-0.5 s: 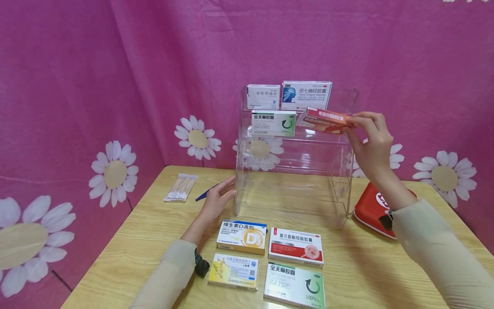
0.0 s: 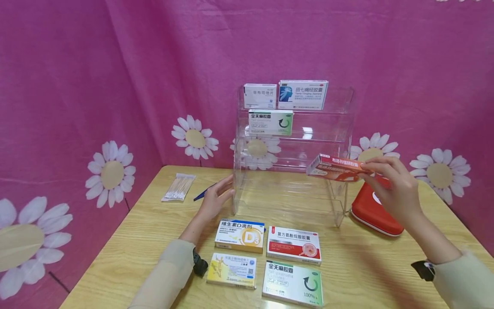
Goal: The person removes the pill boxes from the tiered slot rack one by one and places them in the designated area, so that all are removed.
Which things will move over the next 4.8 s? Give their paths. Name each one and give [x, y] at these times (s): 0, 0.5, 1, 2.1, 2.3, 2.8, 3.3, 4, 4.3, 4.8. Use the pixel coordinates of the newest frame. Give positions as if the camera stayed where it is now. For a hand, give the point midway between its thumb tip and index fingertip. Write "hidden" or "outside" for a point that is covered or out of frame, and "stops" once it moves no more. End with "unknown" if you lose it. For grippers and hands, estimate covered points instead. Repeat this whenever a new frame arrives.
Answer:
red ibuprofen pill box: [338, 168] [349, 220] [354, 246] [351, 251] stops
right hand: [360, 170] [370, 218] [369, 237] [360, 238] [359, 238] [358, 241] [358, 229] [337, 178] [323, 156] [303, 129]

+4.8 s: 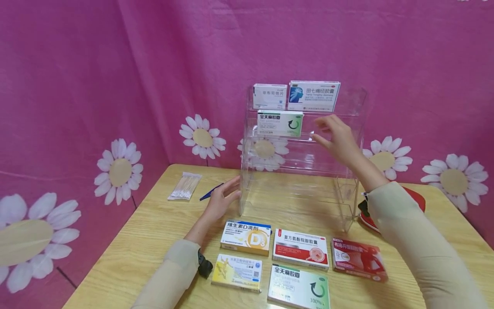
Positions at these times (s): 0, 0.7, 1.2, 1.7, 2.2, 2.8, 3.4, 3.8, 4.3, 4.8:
white and green pill box: [280, 124] [279, 123] [277, 125] [282, 119] [296, 109] [325, 143] [371, 192] [395, 223] [419, 251] [434, 265]
right hand: [313, 130] [299, 122] [296, 122] [302, 118] [319, 112] [351, 145] [399, 194] [424, 223] [445, 247] [457, 259]

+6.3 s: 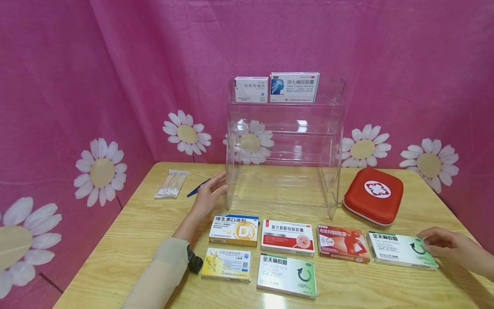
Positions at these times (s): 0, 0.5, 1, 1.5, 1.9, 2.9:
right hand: [414, 239] [417, 233] [393, 197] [360, 149] [340, 111] [312, 84]

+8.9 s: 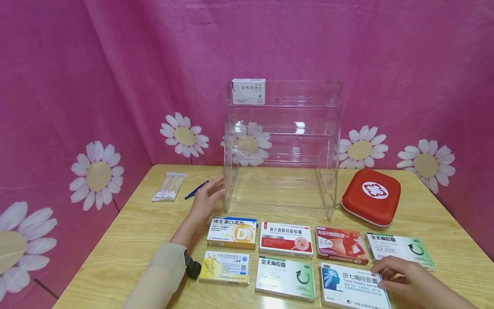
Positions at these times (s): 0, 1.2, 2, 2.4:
right hand: [372, 274] [349, 200] [297, 123] [277, 98]

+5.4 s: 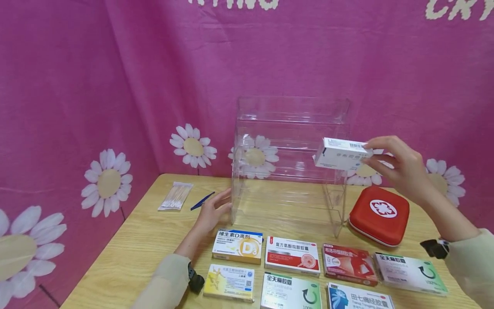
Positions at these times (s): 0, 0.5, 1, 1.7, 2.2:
small white pill box: hidden [378, 215] [410, 261] hidden hidden

